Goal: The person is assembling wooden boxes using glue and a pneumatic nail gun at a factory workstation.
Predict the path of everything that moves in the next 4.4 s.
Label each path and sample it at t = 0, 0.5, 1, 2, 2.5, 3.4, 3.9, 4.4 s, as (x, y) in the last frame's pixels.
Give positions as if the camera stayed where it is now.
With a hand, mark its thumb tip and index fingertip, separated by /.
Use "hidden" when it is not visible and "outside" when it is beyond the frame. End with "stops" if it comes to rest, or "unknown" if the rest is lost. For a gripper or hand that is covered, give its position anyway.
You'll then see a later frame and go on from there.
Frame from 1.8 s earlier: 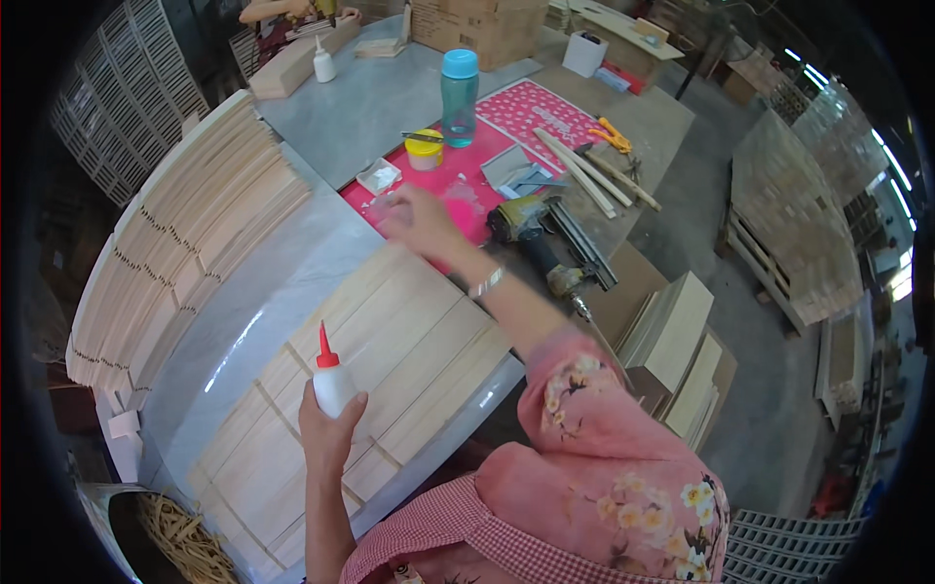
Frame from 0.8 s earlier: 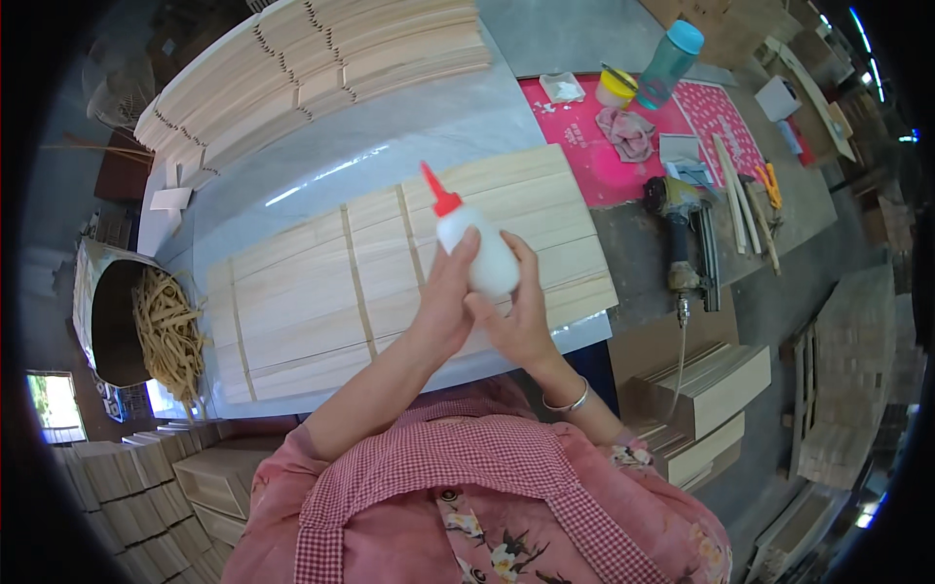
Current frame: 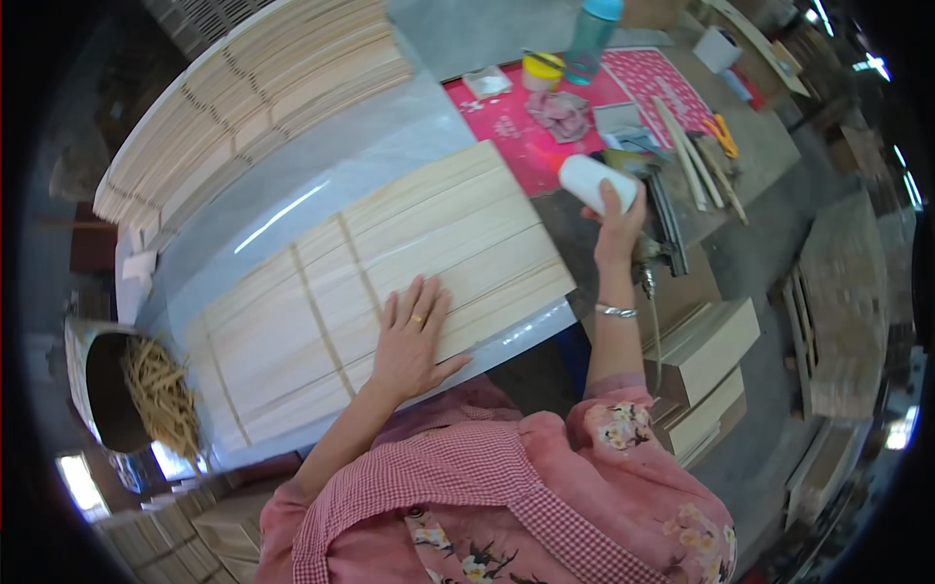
white glue bottle with red nozzle: (595, 181) (631, 188) (573, 150) (556, 145) (576, 171) (572, 160) stops
right hand: (602, 186)/(614, 177) (641, 188)/(646, 181) (587, 140)/(594, 141) (566, 133)/(574, 134) (587, 161)/(593, 163) (582, 150)/(591, 154) stops

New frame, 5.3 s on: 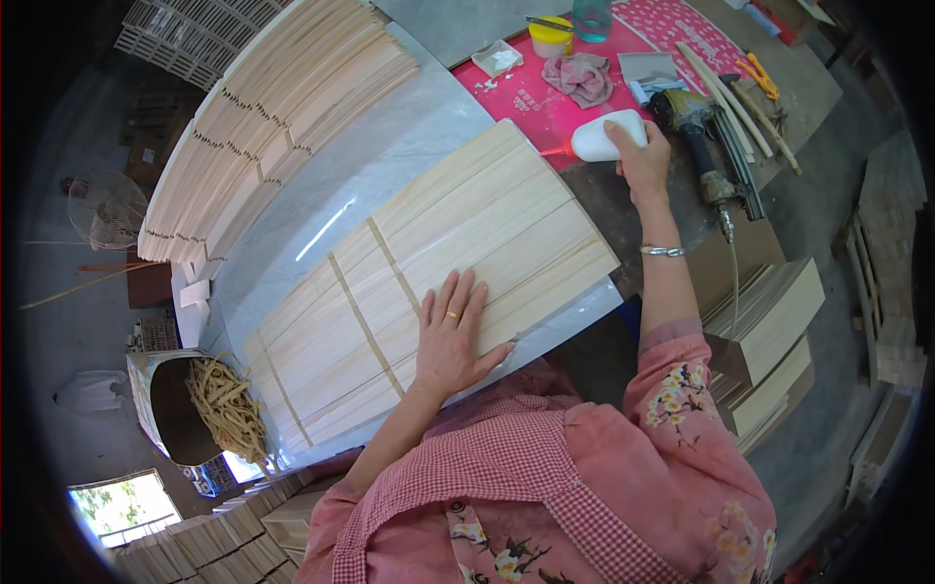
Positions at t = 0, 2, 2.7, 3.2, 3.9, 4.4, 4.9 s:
white glue bottle with red nozzle: (605, 137) (666, 212) (592, 117) (592, 120) (649, 177) (521, 188) (437, 184)
right hand: (611, 125)/(620, 126) (676, 200)/(680, 195) (602, 99)/(609, 108) (597, 102)/(610, 109) (659, 160)/(663, 165) (533, 171)/(540, 166) (429, 165)/(457, 167)

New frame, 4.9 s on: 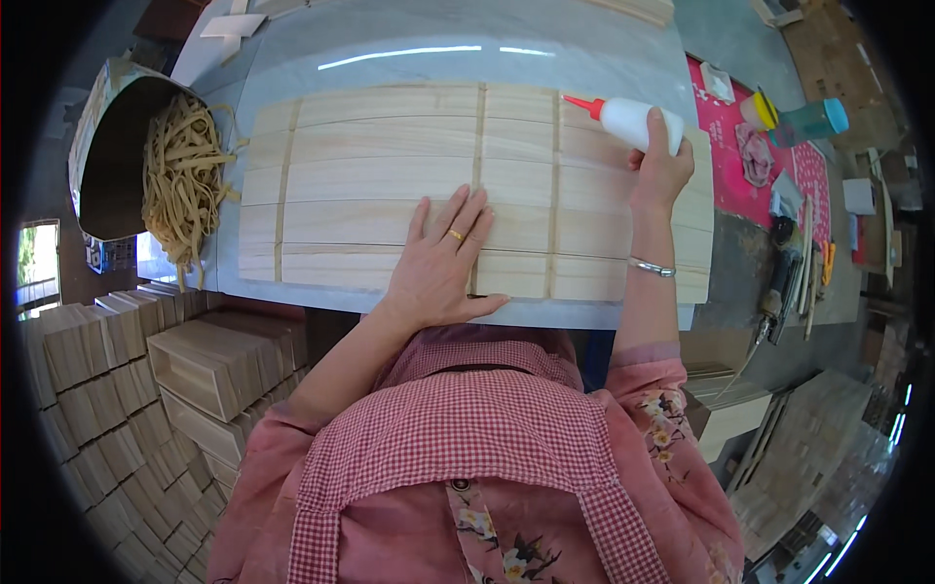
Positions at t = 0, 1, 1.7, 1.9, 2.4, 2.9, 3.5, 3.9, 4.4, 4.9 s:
white glue bottle with red nozzle: (637, 124) (626, 292) (617, 208) (572, 122) (558, 124) (554, 255) (572, 291) (565, 193) (380, 49) (366, 55)
grooved wooden box-side strip: (482, 273) (482, 273) (482, 273) (482, 273) (482, 273) (482, 273) (462, 243) (481, 215) (478, 208) (478, 208)
side-by-side set of grooved wooden strips: (485, 165) (485, 165) (485, 165) (485, 165) (485, 165) (485, 165) (466, 141) (484, 120) (490, 115) (490, 115)
left hand: (501, 295)/(487, 211) (505, 280)/(491, 199) (493, 290)/(480, 200) (450, 292)/(433, 201) (431, 290)/(420, 205) (432, 281)/(419, 200) (432, 280)/(419, 200) (450, 246)/(440, 166) (347, 237)/(308, 195) (303, 240)/(273, 218)
right hand: (658, 110)/(657, 127) (651, 277)/(654, 277) (649, 197)/(645, 198) (596, 109)/(600, 124) (579, 107)/(591, 123) (575, 237)/(590, 234) (595, 275)/(598, 268) (611, 178)/(605, 177) (397, 31)/(427, 43) (377, 38)/(412, 46)

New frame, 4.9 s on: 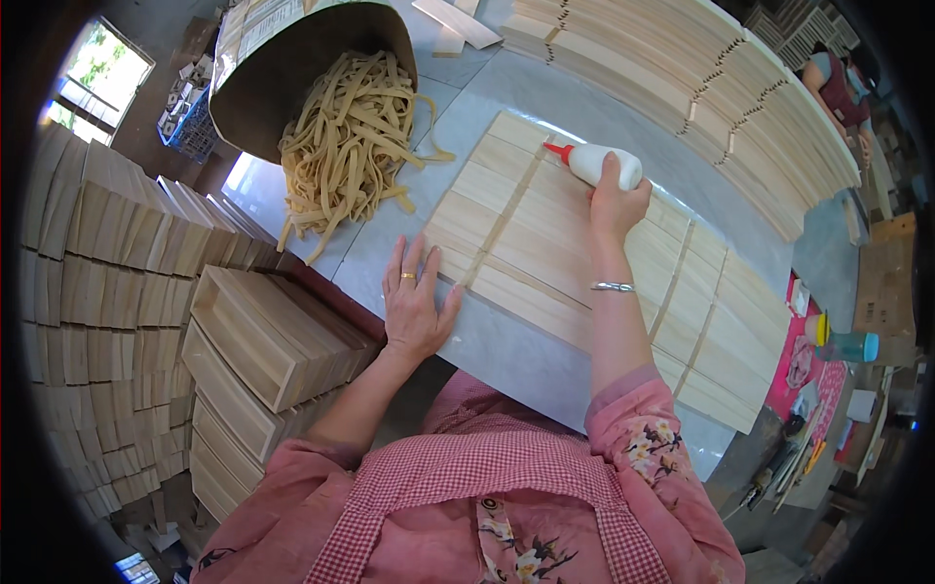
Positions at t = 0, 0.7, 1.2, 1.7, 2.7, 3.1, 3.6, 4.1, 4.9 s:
white glue bottle with red nozzle: (602, 166) (563, 252) (538, 297) (692, 332) (800, 342) stops
grooved wooden box-side strip: (580, 328) (580, 328) (580, 328) (580, 328) (580, 328) (580, 328) (612, 291) (660, 269) (629, 307)
right hand: (612, 154)/(624, 172) (579, 238)/(596, 245) (551, 284)/(572, 284) (712, 335)/(702, 319) (757, 367)/(785, 352) (701, 403)/(728, 370) (713, 377)/(730, 355) (762, 390)/(766, 383) (639, 393)/(648, 386)

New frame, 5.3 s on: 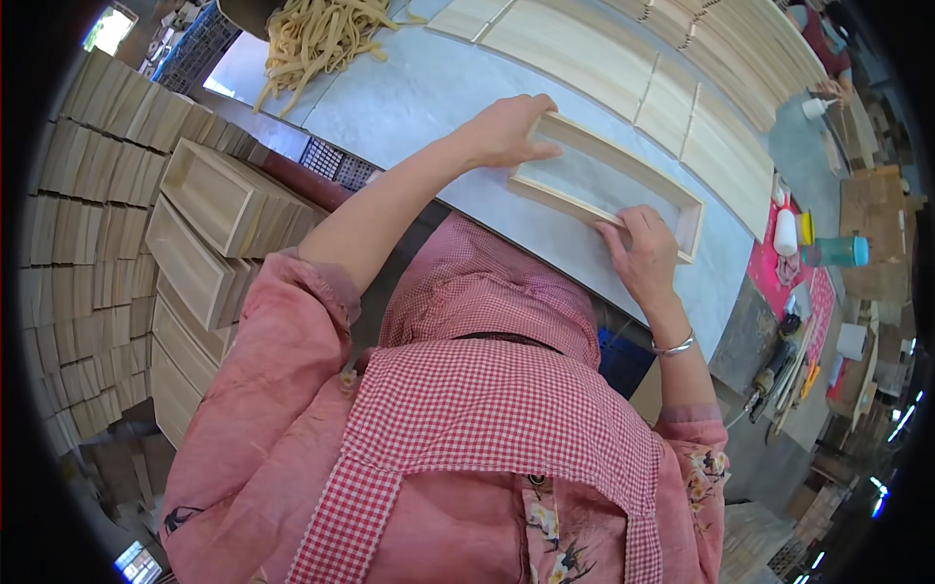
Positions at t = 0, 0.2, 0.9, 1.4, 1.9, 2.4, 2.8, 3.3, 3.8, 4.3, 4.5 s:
tan rubber band: hidden hidden hidden (410, 7) outside (588, 73) (552, 120) (571, 187) (591, 220) stops
left hand: (545, 147)/(547, 110) (551, 158)/(548, 110) (510, 187)/(560, 131) (529, 195)/(561, 151) (528, 201)/(558, 122) (520, 193)/(536, 110) (517, 189)/(535, 119) (512, 188)/(533, 117) (499, 188)/(520, 114) (496, 154)/(501, 139) (497, 160)/(503, 158)
right hand: (601, 225)/(616, 222) (605, 225)/(617, 220) (519, 183)/(539, 180) (433, 28)/(433, 19) outside (595, 78)/(596, 76) (551, 143)/(562, 144) (580, 250)/(582, 253) (688, 249)/(698, 210) (679, 262)/(685, 239) (680, 261)/(685, 242)

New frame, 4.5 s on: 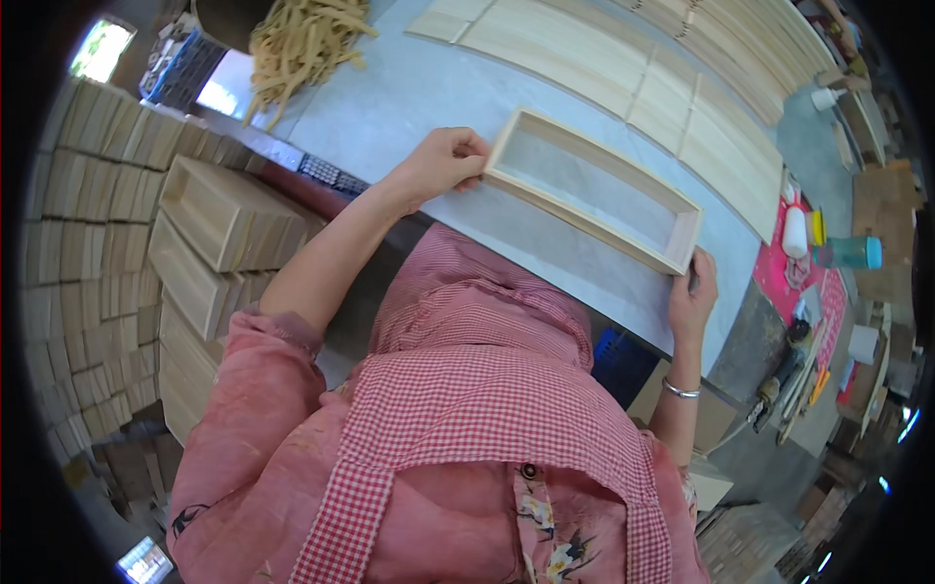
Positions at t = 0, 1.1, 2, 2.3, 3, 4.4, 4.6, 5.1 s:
white glue bottle with red nozzle: (795, 231) (795, 231) (795, 231) (795, 231) (842, 255) (613, 201) (608, 200) (597, 193)
grooved wooden box-side strip: (593, 188) (590, 224) (625, 206) (597, 203) (600, 199) stops
tan rubber band: (580, 220) (581, 244) (642, 178) hidden hidden hidden hidden hidden
left hand: (481, 167)/(487, 165) (463, 182)/(467, 165) (485, 154)/(494, 156) (479, 174)/(478, 172) (503, 226)/(522, 194) (584, 289)/(587, 267) stops
right hand: (681, 267)/(686, 246) (676, 288)/(697, 272) (693, 297)/(708, 274) (670, 266)/(668, 261) (832, 255)/(844, 277) (620, 206)/(648, 175) (614, 200)/(639, 172) (602, 192)/(628, 165)

